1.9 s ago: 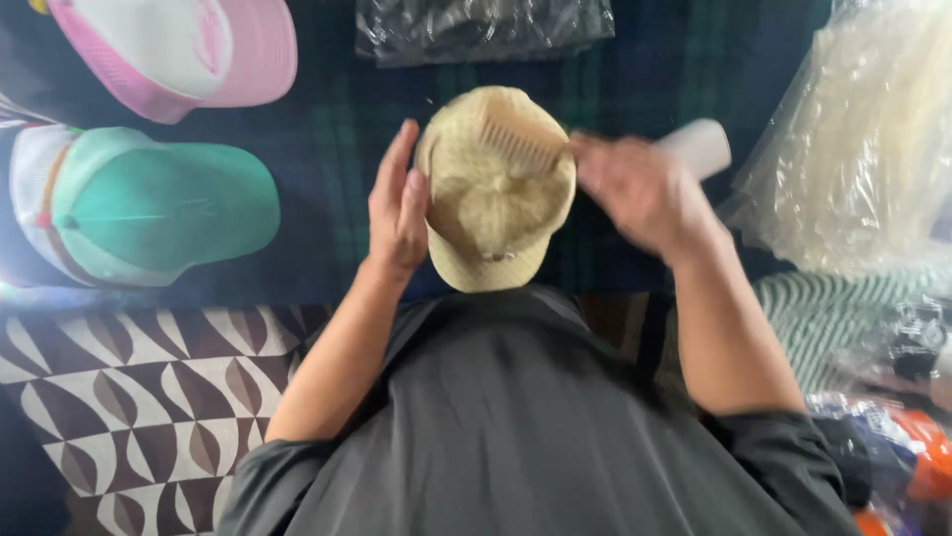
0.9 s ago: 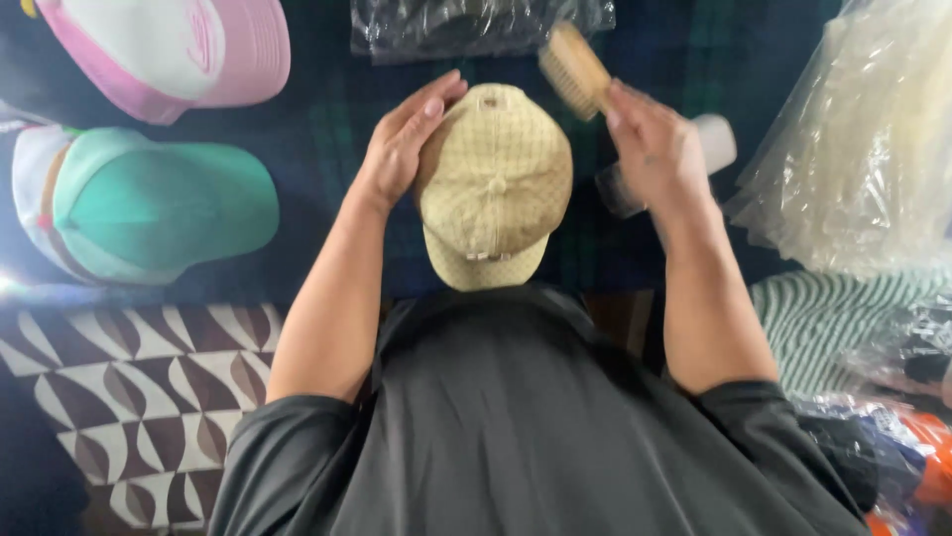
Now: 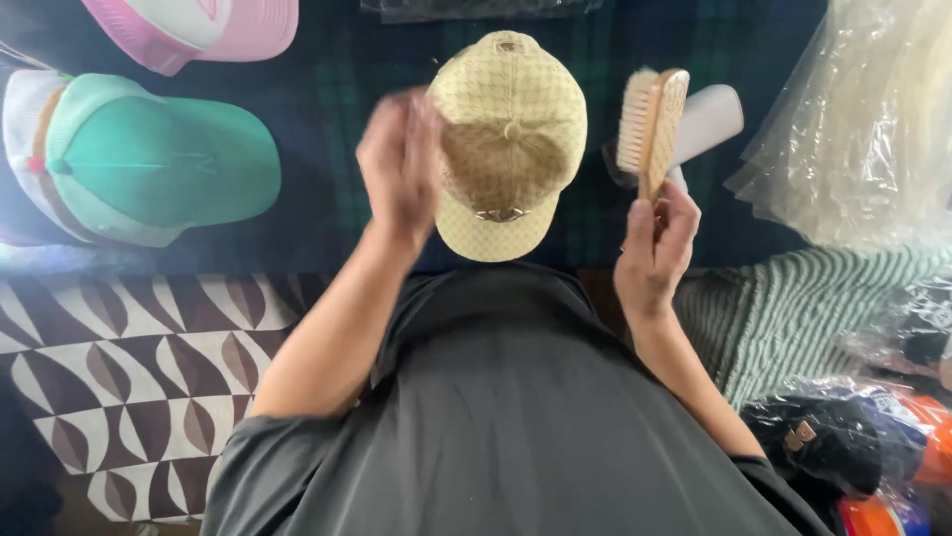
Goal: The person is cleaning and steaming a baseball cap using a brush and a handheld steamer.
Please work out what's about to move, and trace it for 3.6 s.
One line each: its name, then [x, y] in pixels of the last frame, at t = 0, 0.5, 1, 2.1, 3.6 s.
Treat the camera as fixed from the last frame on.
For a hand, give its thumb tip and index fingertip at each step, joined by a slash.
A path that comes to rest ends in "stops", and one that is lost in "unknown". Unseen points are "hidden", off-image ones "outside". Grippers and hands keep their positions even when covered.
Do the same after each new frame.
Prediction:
wooden brush: [656, 141] [534, 140] [412, 120] [398, 246] [602, 114]
left hand: [432, 118]/[447, 122] [505, 152]/[495, 108] [407, 157]/[402, 130] [419, 253]/[424, 248] [429, 205]/[437, 204]
right hand: [632, 204]/[651, 183] [555, 166]/[570, 140] [586, 134]/[573, 108] [456, 297]/[464, 255] [608, 162]/[588, 173]

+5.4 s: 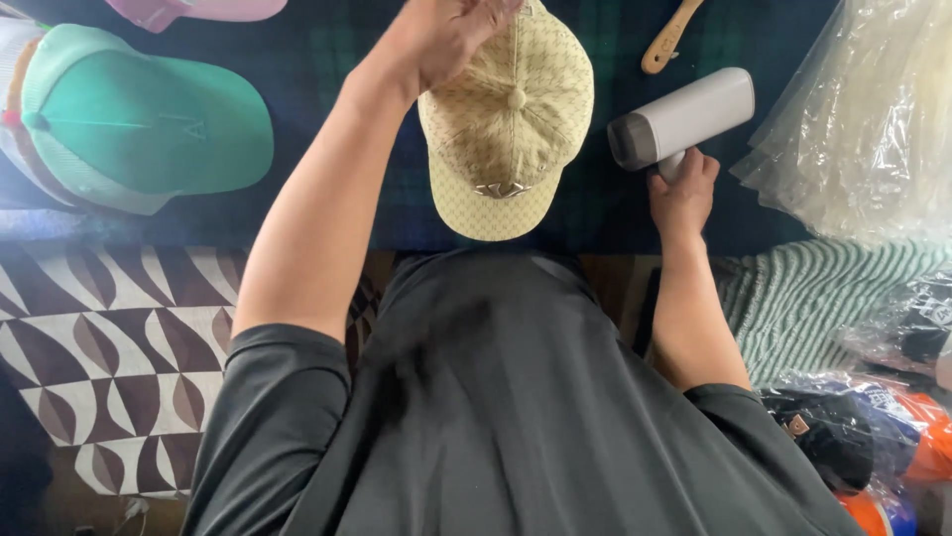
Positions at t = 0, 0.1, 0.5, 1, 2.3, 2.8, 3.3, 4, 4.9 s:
white handheld steamer: [681, 119] [682, 119] [721, 143] [682, 108] [693, 17] outside [670, 89] [692, 26] outside
right hand: [654, 175]/[684, 154] [659, 178]/[684, 160] [683, 202]/[704, 192] [686, 175]/[683, 170] [716, 40]/[700, 66] outside [694, 103]/[675, 130] [701, 76]/[718, 32] [705, 4]/[678, 34]

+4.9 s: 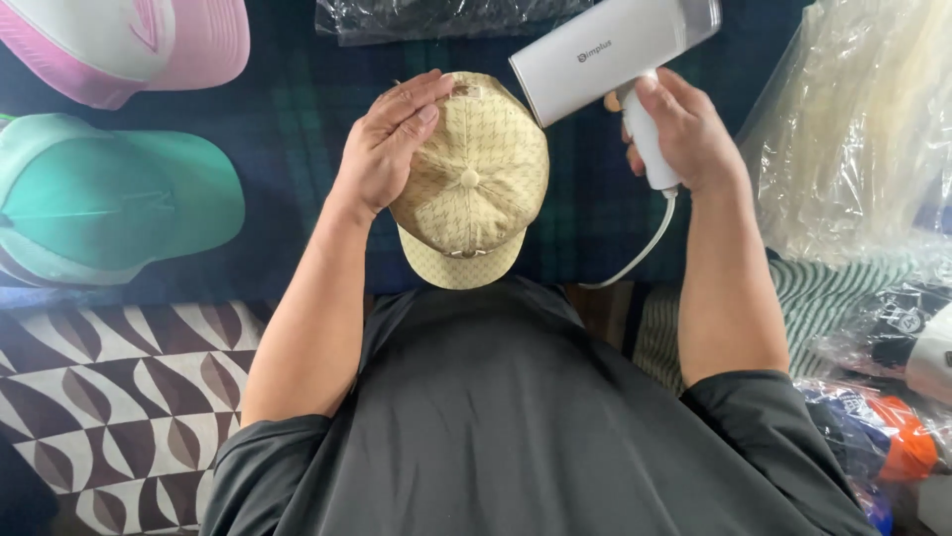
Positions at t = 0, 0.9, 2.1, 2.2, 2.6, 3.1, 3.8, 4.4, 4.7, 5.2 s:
white handheld steamer: [613, 54] [397, 227] [506, 108] [590, 107] [394, 129] [348, 44] [336, 116] [354, 29] [255, 139] [412, 117]
left hand: [433, 110]/[448, 84] [417, 271]/[468, 273] [405, 149]/[403, 114] [443, 118]/[454, 104] [340, 194]/[313, 153] [308, 95]/[315, 73] [319, 206]/[286, 173] [321, 67]/[311, 60] [268, 199]/[261, 179] [377, 200]/[331, 166]
right hand: [641, 87]/[622, 104] [486, 324]/[484, 291] [477, 201]/[526, 138] [477, 201]/[531, 140] [478, 201]/[543, 119] [497, 159]/[519, 98] [511, 147]/[522, 98] [521, 138]/[521, 101] [519, 139]/[521, 98] [502, 152]/[496, 108]

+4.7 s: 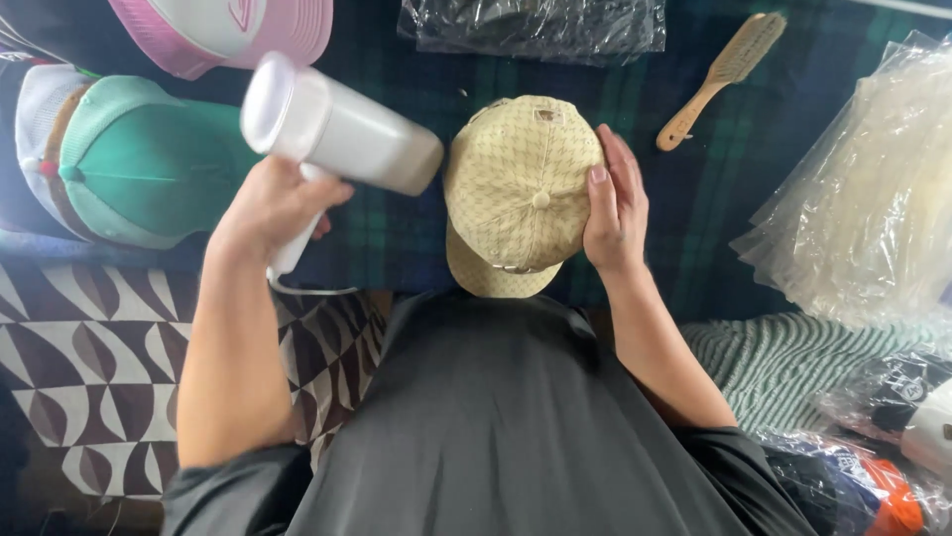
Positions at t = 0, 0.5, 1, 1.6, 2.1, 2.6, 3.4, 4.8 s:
white handheld steamer: [342, 131] [517, 138] [563, 122] [563, 139] [416, 79] [368, 219] [378, 226] [476, 228]
left hand: [346, 191]/[338, 170] [468, 211]/[429, 172] [479, 193]/[452, 163] [478, 195]/[454, 167] [386, 132]/[367, 126] [381, 248]/[375, 241] [395, 265]/[386, 254] [454, 287]/[417, 251]
right hand: [597, 170]/[600, 131] [579, 180]/[578, 137] [580, 183]/[568, 158] [572, 188]/[583, 144] [575, 136]/[569, 104] [576, 173]/[586, 133] [585, 173]/[585, 134] [584, 180]/[584, 136]

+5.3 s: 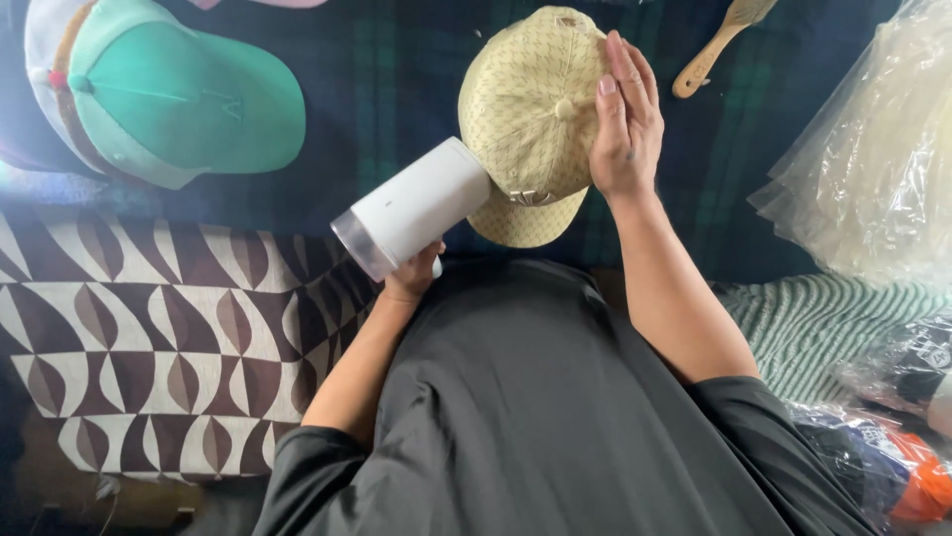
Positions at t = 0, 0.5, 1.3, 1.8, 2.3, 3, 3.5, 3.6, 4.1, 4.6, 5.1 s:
white handheld steamer: [412, 208] [464, 160] [763, 179] [649, 235] [587, 261] [758, 162] [726, 180] [731, 172] [670, 174] [716, 156] [760, 130]
left hand: [437, 237]/[432, 232] [454, 189]/[410, 129] [591, 268]/[608, 215] [543, 21]/[556, 7] [544, 25]/[559, 9] [544, 27]/[557, 15] [542, 24]/[551, 24] [541, 28]/[548, 34] [542, 26]/[558, 21] [504, 35]/[512, 19] [457, 147]/[458, 128]
right hand: [609, 79]/[609, 38] [607, 81]/[606, 38] [580, 247]/[593, 205] [647, 268]/[668, 226] [591, 242]/[607, 187] [700, 199]/[701, 197] [669, 200]/[683, 195] [682, 195]/[711, 188] [657, 212]/[683, 192] [682, 199]/[714, 175] [603, 190]/[611, 164]

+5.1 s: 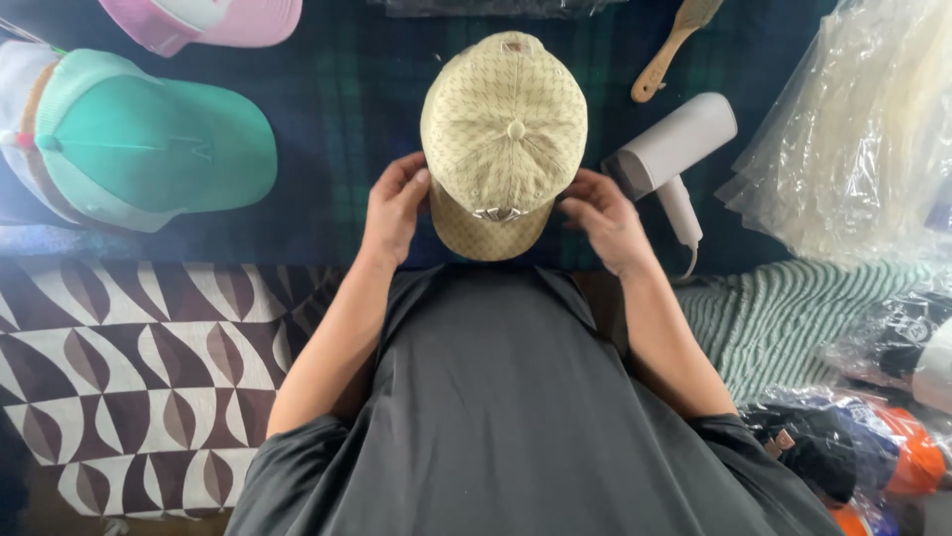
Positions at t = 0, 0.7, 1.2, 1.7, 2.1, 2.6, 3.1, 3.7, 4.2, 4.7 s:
beige patterned baseball cap: [503, 144] [501, 147] [507, 117] [521, 143] [522, 158] [527, 201] [532, 219] [527, 217] [527, 216] [482, 170]
left hand: [426, 171]/[426, 152] [435, 165]/[429, 123] [432, 141]/[426, 114] [415, 182]/[378, 107] [419, 189]/[413, 106] [422, 206]/[427, 180] [436, 227]/[471, 189] [422, 178]/[500, 129] [469, 166]/[524, 157] [482, 55]/[512, 19]
right hand: [573, 200]/[578, 174] [555, 183]/[567, 132] [556, 167]/[573, 116] [583, 200]/[635, 115] [610, 204]/[642, 91] [637, 208]/[626, 162] [660, 205]/[641, 198] [664, 169]/[600, 138] [654, 141]/[594, 116] [628, 105]/[566, 86]

